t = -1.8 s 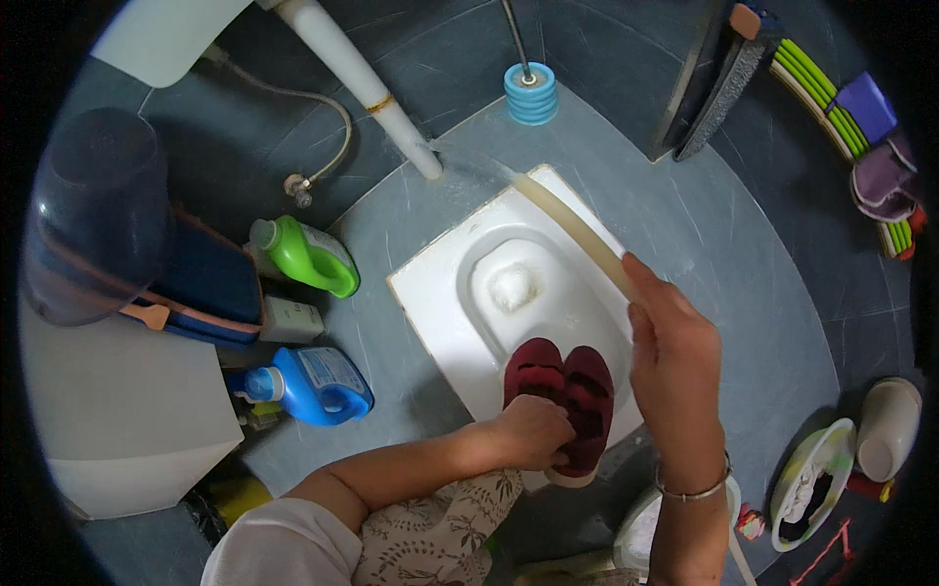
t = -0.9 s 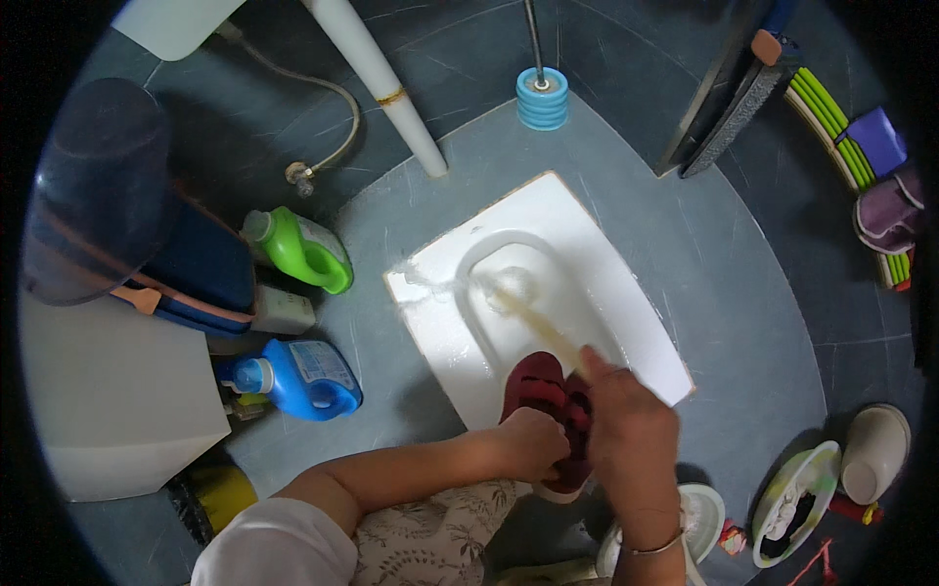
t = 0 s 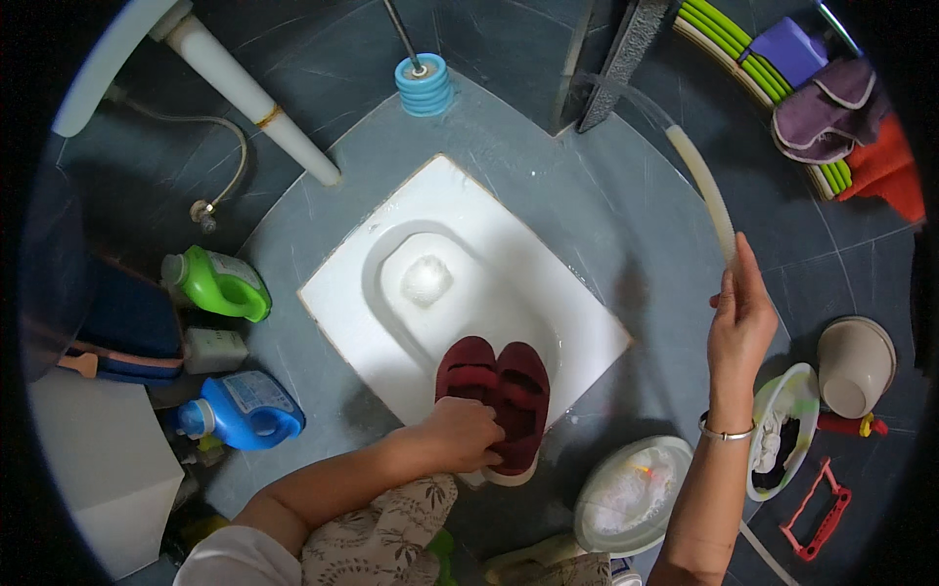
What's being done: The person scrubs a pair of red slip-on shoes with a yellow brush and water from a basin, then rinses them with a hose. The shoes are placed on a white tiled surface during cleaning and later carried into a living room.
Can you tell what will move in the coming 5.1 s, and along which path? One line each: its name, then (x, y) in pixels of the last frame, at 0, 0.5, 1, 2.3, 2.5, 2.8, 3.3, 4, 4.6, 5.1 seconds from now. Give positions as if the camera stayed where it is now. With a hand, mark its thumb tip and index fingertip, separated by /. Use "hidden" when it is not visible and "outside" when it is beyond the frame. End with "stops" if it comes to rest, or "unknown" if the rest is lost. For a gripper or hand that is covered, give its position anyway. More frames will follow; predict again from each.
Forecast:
red slip-on shoe (left of pair): (465, 375) (471, 377) (473, 377) (622, 270) (627, 293) stops
red slip-on shoe (right of pair): (518, 410) (523, 409) (525, 412) (662, 311) (667, 325) stops
beige water hose: (713, 205) (756, 256) (680, 304) (718, 511) (699, 531) (688, 533) (658, 539) (526, 556) (530, 520) (682, 540)
left hand: (495, 463)/(488, 442) (500, 462)/(493, 442) (500, 463)/(492, 442) (645, 351)/(644, 333) (596, 400)/(614, 392) (537, 440)/(563, 434) (541, 349)/(542, 355) (550, 440)/(553, 453) (531, 407)/(535, 417) (609, 371)/(634, 339)
right hand: (730, 277)/(739, 237) (764, 301)/(773, 276) (703, 350)/(705, 323) (686, 455)/(690, 447) (676, 467)/(679, 456) (652, 478)/(653, 465) (609, 468)/(621, 444) (542, 381)/(533, 378) (535, 403)/(541, 388) (612, 469)/(619, 438)

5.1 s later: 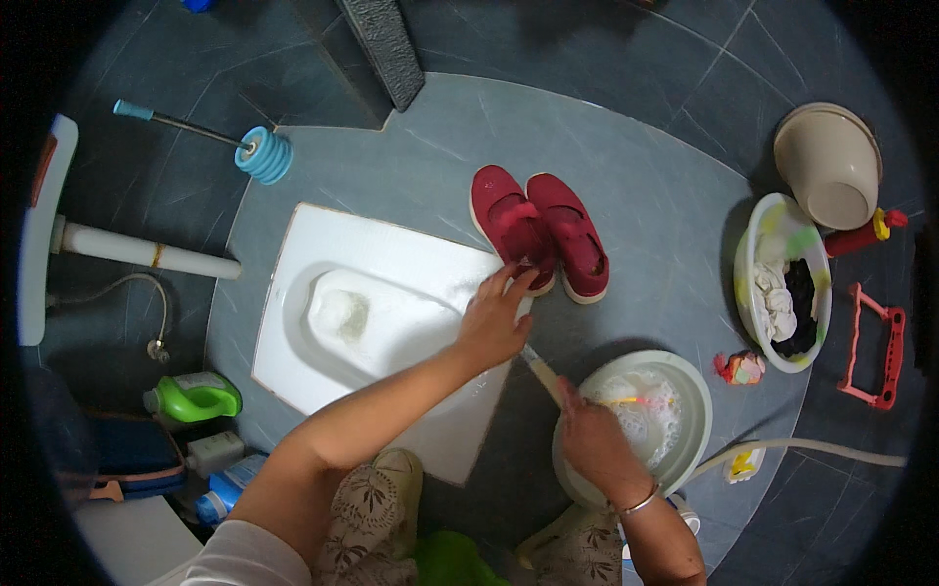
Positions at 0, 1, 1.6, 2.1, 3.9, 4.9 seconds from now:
red slip-on shoe (left of pair): (511, 227) (496, 284) (474, 334) (539, 307) (708, 539) (669, 582)
red slip-on shoe (right of pair): (569, 236) (543, 323) (522, 387) (601, 346) (811, 508) (762, 559)
beige water hose: (712, 463) (732, 444) (711, 441) (746, 443) stops
round blue jar lid: (634, 545) (634, 545) (634, 545) (634, 545) (634, 545) (693, 545)
left hand: (522, 317)/(528, 271) (509, 374)/(507, 347) (468, 423)/(471, 388) (536, 394)/(541, 375) (791, 548)/(794, 494) outside/(738, 561)
right hand: (569, 419)/(563, 382) (648, 363)/(635, 330) (599, 338)/(583, 304) (645, 342)/(649, 320) (666, 551)/(671, 549) (670, 540)/(696, 540)

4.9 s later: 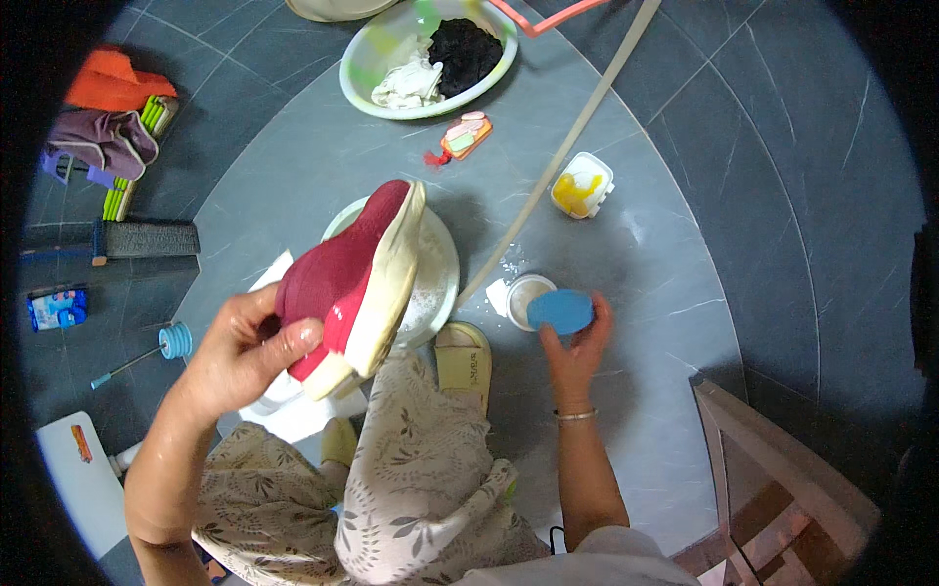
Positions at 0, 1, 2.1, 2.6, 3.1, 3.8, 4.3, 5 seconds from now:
red slip-on shoe (left of pair): (320, 369) (295, 362) (563, 585) outside outside outside outside outside
red slip-on shoe (right of pair): (357, 278) (308, 279) (658, 537) outside outside outside outside outside
round blue jar lid: (559, 311) (515, 311) (515, 311) (515, 311) hidden hidden hidden hidden
left hand: (318, 332)/(334, 306) (282, 312)/(312, 278) outside/(661, 536) outside outside outside outside outside
right hand: (542, 325)/(589, 301) (570, 381)/(601, 363) (510, 503)/(506, 503) (528, 546)/(530, 543) (484, 542)/(482, 555) (464, 516)/(450, 542) (465, 517)/(445, 526) outside

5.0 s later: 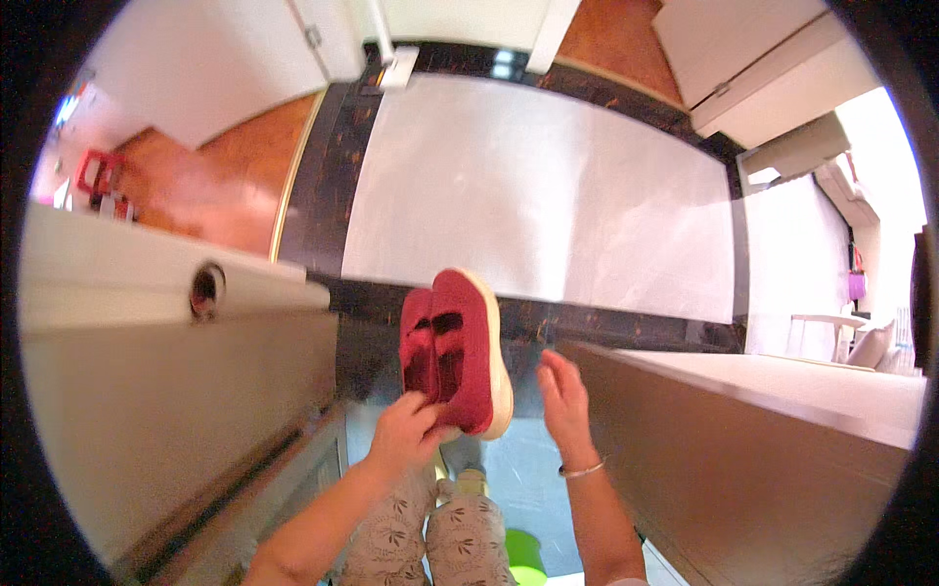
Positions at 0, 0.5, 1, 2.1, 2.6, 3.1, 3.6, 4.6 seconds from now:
red slip-on shoe (left of pair): (418, 349) (463, 200) (632, 58) (835, 118) (860, 171) (860, 180) (876, 224) (888, 276)
red slip-on shoe (right of pair): (469, 352) (537, 232) (669, 122) (842, 136) (864, 188) (868, 197) (880, 238) (889, 287)
left hand: (451, 429)/(449, 408) (498, 332)/(494, 305) (609, 92)/(612, 100) (823, 92)/(826, 98) (854, 153)/(853, 155) (856, 176)/(856, 177) (874, 217)/(873, 218) (887, 274)/(886, 276)
right hand: (538, 374)/(545, 356) (572, 246)/(559, 234) (671, 141)/(699, 128) (844, 188)/(837, 186) (856, 217)/(851, 215) (868, 180)/(867, 184) (878, 213)/(879, 222) (890, 274)/(888, 281)

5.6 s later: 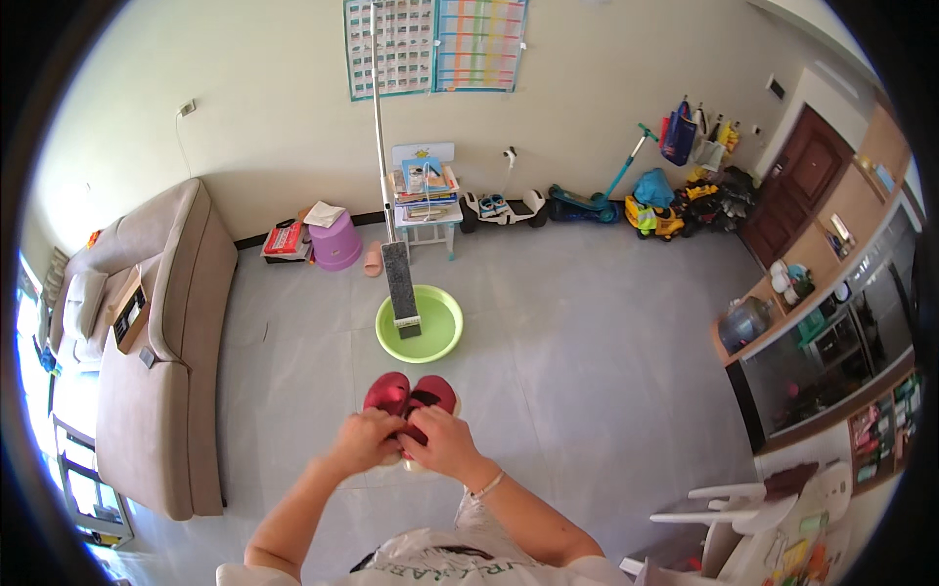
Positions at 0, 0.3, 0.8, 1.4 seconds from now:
red slip-on shoe (left of pair): (386, 398) (385, 303) (370, 263) (368, 265)
red slip-on shoe (right of pair): (430, 406) (435, 289) (445, 255) (443, 240)
left hand: (395, 443)/(399, 427) (365, 296)/(366, 290) (344, 267)/(351, 262) (349, 285)/(354, 277)
right hand: (400, 436)/(413, 427) (447, 271)/(444, 278) (482, 248)/(466, 244) (478, 241)/(471, 239)

